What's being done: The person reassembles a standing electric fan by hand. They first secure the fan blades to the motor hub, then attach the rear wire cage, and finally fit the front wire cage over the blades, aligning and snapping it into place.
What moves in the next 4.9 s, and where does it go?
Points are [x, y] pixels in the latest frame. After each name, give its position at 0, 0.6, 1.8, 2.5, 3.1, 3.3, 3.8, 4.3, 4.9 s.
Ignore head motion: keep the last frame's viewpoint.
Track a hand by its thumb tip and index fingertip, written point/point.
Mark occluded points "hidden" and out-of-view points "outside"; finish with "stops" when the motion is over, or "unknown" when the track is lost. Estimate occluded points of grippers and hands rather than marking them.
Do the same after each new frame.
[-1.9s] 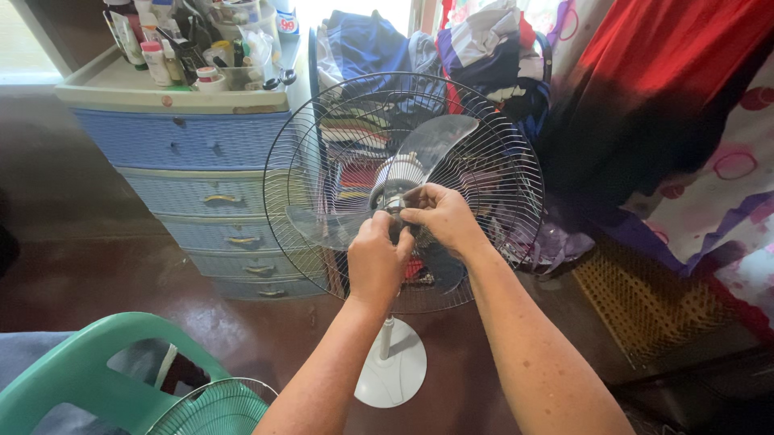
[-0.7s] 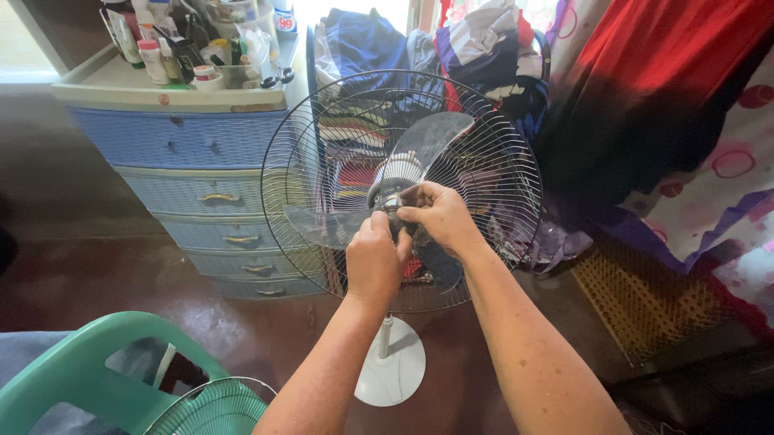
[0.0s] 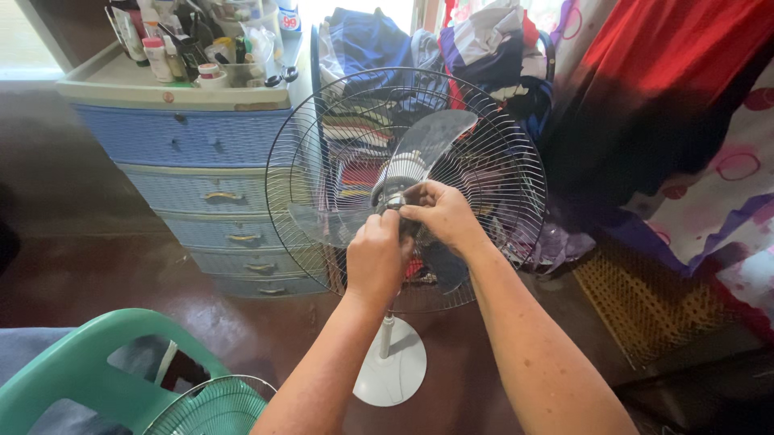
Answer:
right hand: [403, 212]/[404, 198] [402, 212]/[404, 200] [420, 217]/[422, 212] [409, 217]/[411, 192] [410, 217]/[409, 193] [409, 217]/[408, 192] [407, 217]/[407, 192] [410, 216]/[409, 193] [408, 210]/[408, 188]

